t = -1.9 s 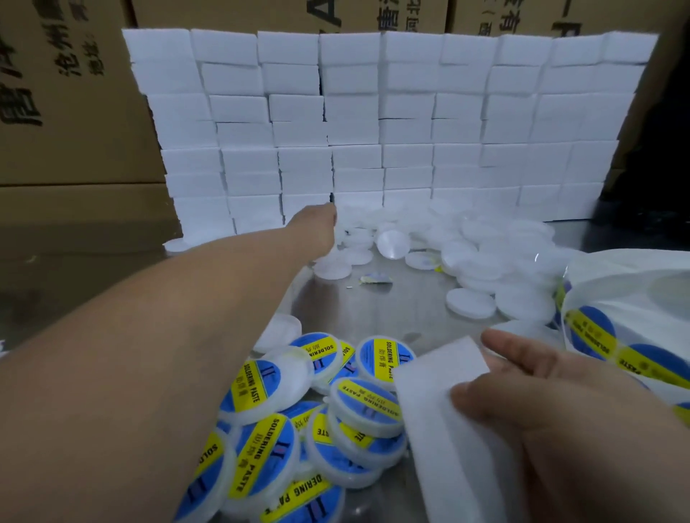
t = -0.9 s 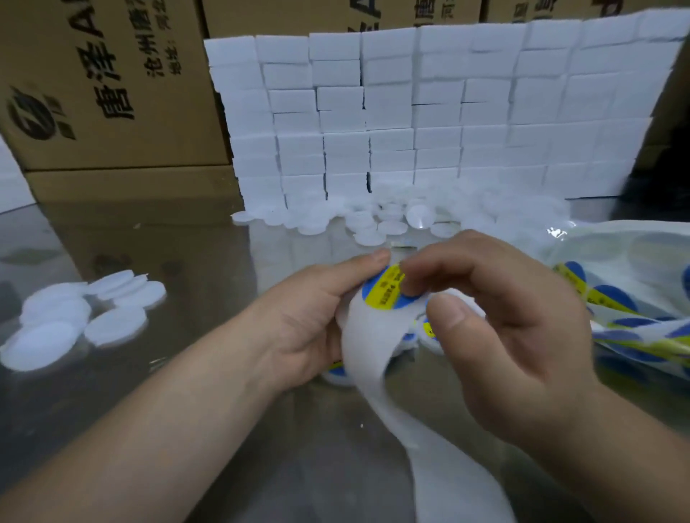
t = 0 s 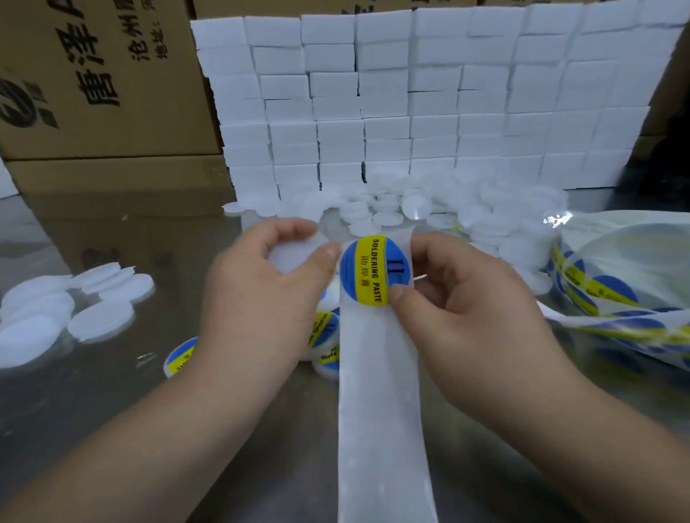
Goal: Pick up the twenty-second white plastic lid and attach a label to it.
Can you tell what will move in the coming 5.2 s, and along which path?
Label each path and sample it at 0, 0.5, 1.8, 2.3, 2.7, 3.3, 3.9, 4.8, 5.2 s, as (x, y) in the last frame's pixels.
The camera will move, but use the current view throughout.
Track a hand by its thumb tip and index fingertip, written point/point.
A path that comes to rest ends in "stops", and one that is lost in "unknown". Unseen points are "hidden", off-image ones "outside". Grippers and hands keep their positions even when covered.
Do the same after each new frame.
white plastic lid: (296, 254) (333, 250) hidden (313, 248) (348, 269) (349, 266) (349, 266) (325, 275) hidden
round blue and yellow label: (374, 271) (377, 262) (373, 265) (363, 270) (358, 264) (355, 269) (351, 268) (326, 268) hidden
white label backing strip: (381, 388) (426, 415) (488, 415) (483, 417) (482, 420) (481, 423) (478, 419) (426, 412) (367, 393)
left hand: (338, 236)/(331, 233) (375, 276)/(371, 248) (379, 276)/(331, 214) (303, 260)/(310, 181) (328, 241)/(356, 223) (350, 251)/(352, 213) (342, 251)/(358, 211) (318, 240)/(327, 221) (337, 231)/(369, 273)
right hand: (385, 286)/(366, 269) (380, 282)/(347, 252) (399, 264)/(402, 278) (387, 268)/(376, 279) (382, 272)/(370, 288) (376, 271)/(363, 283) (385, 269)/(383, 292) (392, 265)/(357, 243) (369, 294)/(333, 248)

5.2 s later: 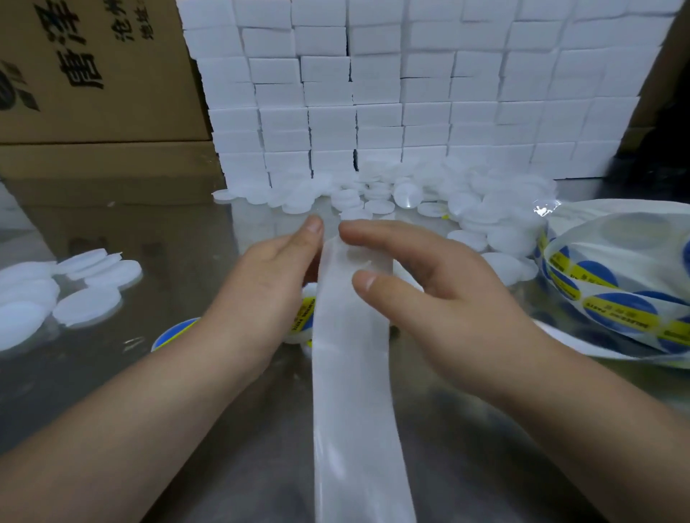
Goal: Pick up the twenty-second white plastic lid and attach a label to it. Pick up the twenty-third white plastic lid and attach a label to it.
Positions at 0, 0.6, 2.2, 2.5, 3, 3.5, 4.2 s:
white plastic lid: hidden hidden hidden (329, 165) (351, 258) (307, 245) (277, 235)
round blue and yellow label: hidden hidden (443, 197) (427, 200) (376, 245) (370, 241) (360, 261)
white label backing strip: (353, 372) (354, 359) (420, 318) (426, 347) (431, 397) (466, 409) (477, 414)
left hand: (325, 214)/(356, 257) (326, 214)/(356, 229) (378, 179)/(370, 189) (317, 140)/(339, 143) (401, 246)/(404, 238) (368, 233)/(363, 233) (301, 212)/(315, 228)
right hand: (354, 273)/(320, 229) (405, 210)/(410, 265) (433, 236)/(430, 202) (428, 215)/(417, 219) (402, 251)/(377, 265) (404, 258)/(371, 261) (401, 272)/(367, 256)

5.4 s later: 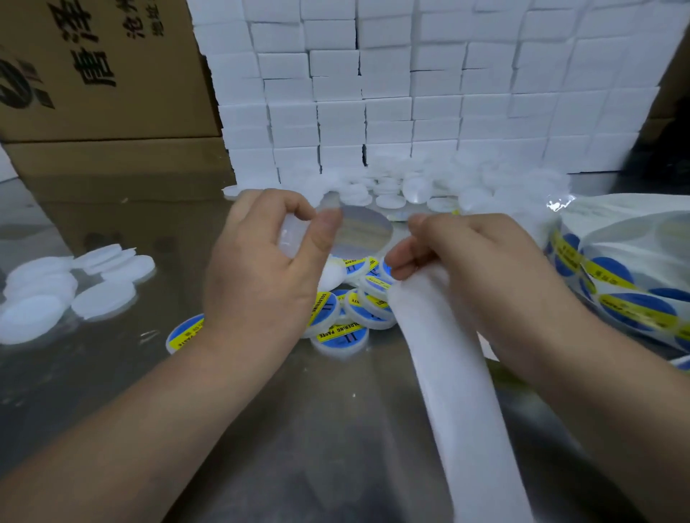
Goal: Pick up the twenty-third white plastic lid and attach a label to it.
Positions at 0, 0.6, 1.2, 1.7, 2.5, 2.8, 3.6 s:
white plastic lid: (293, 233) (283, 224) (340, 260) (344, 260) (287, 227) (370, 291) (331, 301)
round blue and yellow label: (357, 232) (412, 198) (350, 263) (350, 264) (286, 227) (369, 290) (331, 298)
white label backing strip: (458, 383) (474, 374) (457, 387) (458, 390) (457, 396) (432, 409) (405, 391)
left hand: (334, 206)/(322, 220) (298, 212)/(314, 198) (329, 228)/(366, 215) (366, 243)/(373, 212) (300, 195)/(301, 172) (371, 238)/(382, 276) (334, 241)/(332, 226)
right hand: (396, 220)/(376, 259) (430, 203)/(427, 224) (371, 253)/(362, 262) (373, 253)/(360, 260) (399, 246)/(416, 267) (372, 242)/(402, 290) (363, 266)/(339, 233)

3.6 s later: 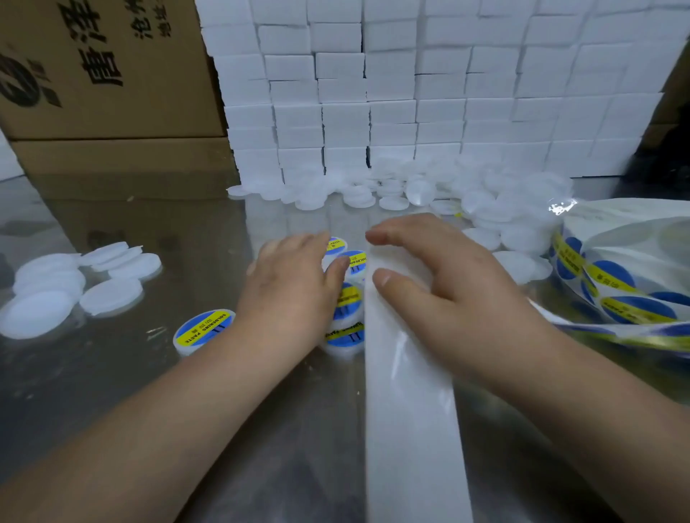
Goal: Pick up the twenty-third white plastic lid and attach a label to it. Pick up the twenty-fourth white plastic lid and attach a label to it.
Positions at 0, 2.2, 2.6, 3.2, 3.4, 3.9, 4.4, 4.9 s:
round blue and yellow label: hidden (445, 209) (440, 212) (432, 216) (439, 205) (431, 221) (386, 252) (387, 253)
white label backing strip: (410, 388) (421, 307) (419, 301) (416, 292) (421, 296) (429, 366) (402, 374) (399, 376)
left hand: (340, 242)/(337, 227) (360, 211)/(353, 181) (368, 201)/(359, 195) (363, 169)/(367, 166) (367, 142)/(362, 141) (397, 198)/(427, 218) (399, 263)/(382, 238) (393, 257)/(383, 246)
right hand: (370, 266)/(346, 234) (433, 249)/(435, 197) unknown

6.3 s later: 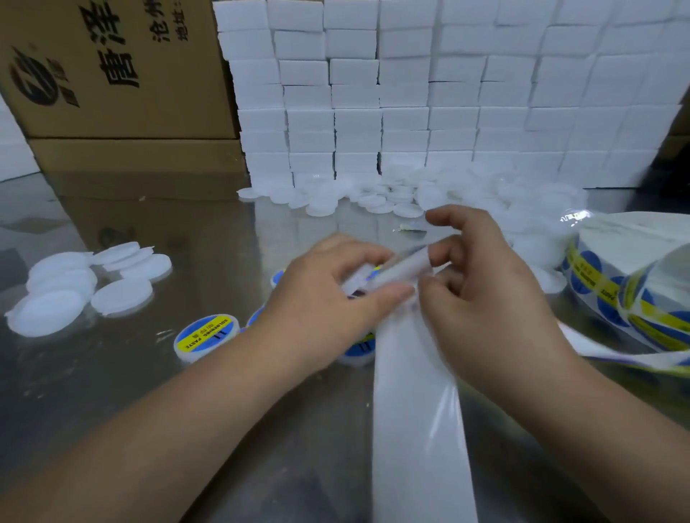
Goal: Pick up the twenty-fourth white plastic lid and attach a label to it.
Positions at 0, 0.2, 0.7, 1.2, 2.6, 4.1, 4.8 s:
white plastic lid: (356, 280) (347, 273) (333, 260) (318, 245) (337, 248) (370, 245) (379, 248)
round blue and yellow label: (392, 262) (389, 253) (320, 199) (403, 242) (388, 243) (383, 245) (385, 252)
white label backing strip: (417, 388) (414, 382) (425, 377) (438, 380) (444, 395) (447, 398) (444, 400)
left hand: (412, 274)/(408, 263) (390, 255)/(396, 265) (294, 190)/(313, 226) (380, 234)/(351, 223) (339, 256)/(346, 210) (356, 229)/(367, 198) (372, 231)/(379, 201)
right hand: (424, 273)/(414, 221) (417, 273)/(399, 228) (448, 260)/(418, 199) (427, 221)/(407, 246) (402, 246)/(399, 267) (398, 246)/(403, 280) (402, 249)/(403, 283)

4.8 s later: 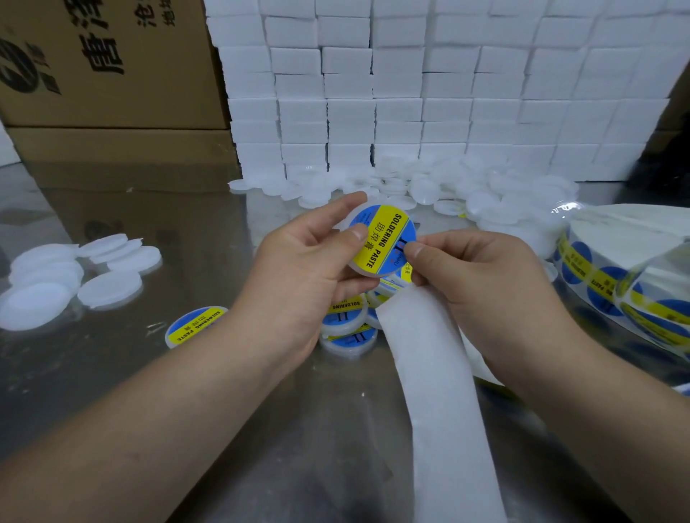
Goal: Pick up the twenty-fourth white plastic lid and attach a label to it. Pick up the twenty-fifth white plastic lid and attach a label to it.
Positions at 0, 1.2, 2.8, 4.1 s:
white plastic lid: (374, 237) (393, 271) (311, 272) (311, 272)
round blue and yellow label: (381, 240) (394, 270) (310, 272) (310, 272)
white label backing strip: (440, 388) (425, 395) (407, 324) hidden
left hand: (367, 220)/(374, 189) (385, 239)/(410, 218) (426, 290)/(449, 256) unknown
right hand: (397, 239)/(399, 272) (413, 229)/(420, 269) (448, 217)/(445, 216) unknown

